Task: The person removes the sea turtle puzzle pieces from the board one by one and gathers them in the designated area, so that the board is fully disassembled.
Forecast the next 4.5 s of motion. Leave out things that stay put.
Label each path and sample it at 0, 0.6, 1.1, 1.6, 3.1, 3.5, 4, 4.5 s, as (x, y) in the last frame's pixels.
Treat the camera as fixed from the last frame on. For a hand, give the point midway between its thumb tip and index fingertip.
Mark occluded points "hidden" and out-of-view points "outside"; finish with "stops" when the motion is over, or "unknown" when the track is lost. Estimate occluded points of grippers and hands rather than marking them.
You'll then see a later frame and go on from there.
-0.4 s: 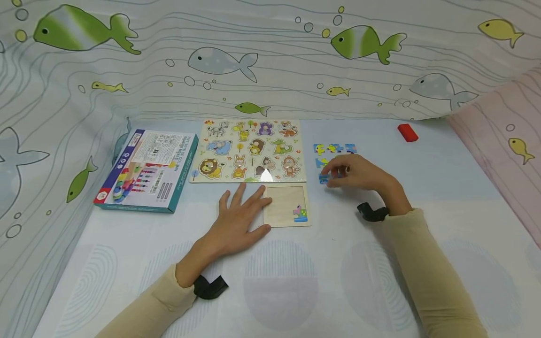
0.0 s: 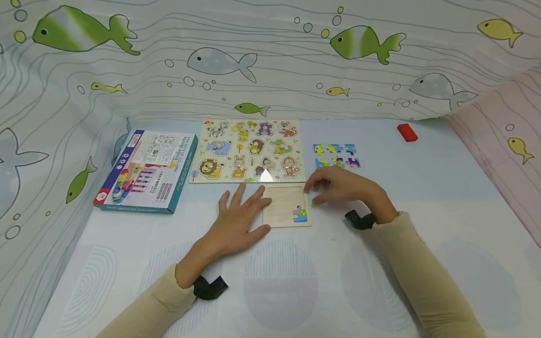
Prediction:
blue, green and pink jigsaw piece: (300, 215) (300, 215) (300, 215) (300, 215) (301, 215) (300, 215) (302, 204) (329, 176)
right hand: (305, 199) (297, 211) (297, 212) (295, 213) (295, 217) (293, 214) (296, 204) (324, 177)

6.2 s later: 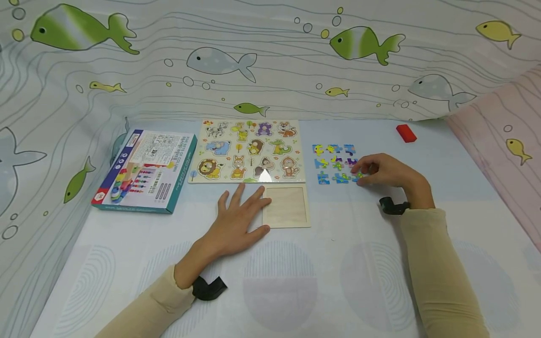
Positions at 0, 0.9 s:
right hand: (352, 180) (352, 167)

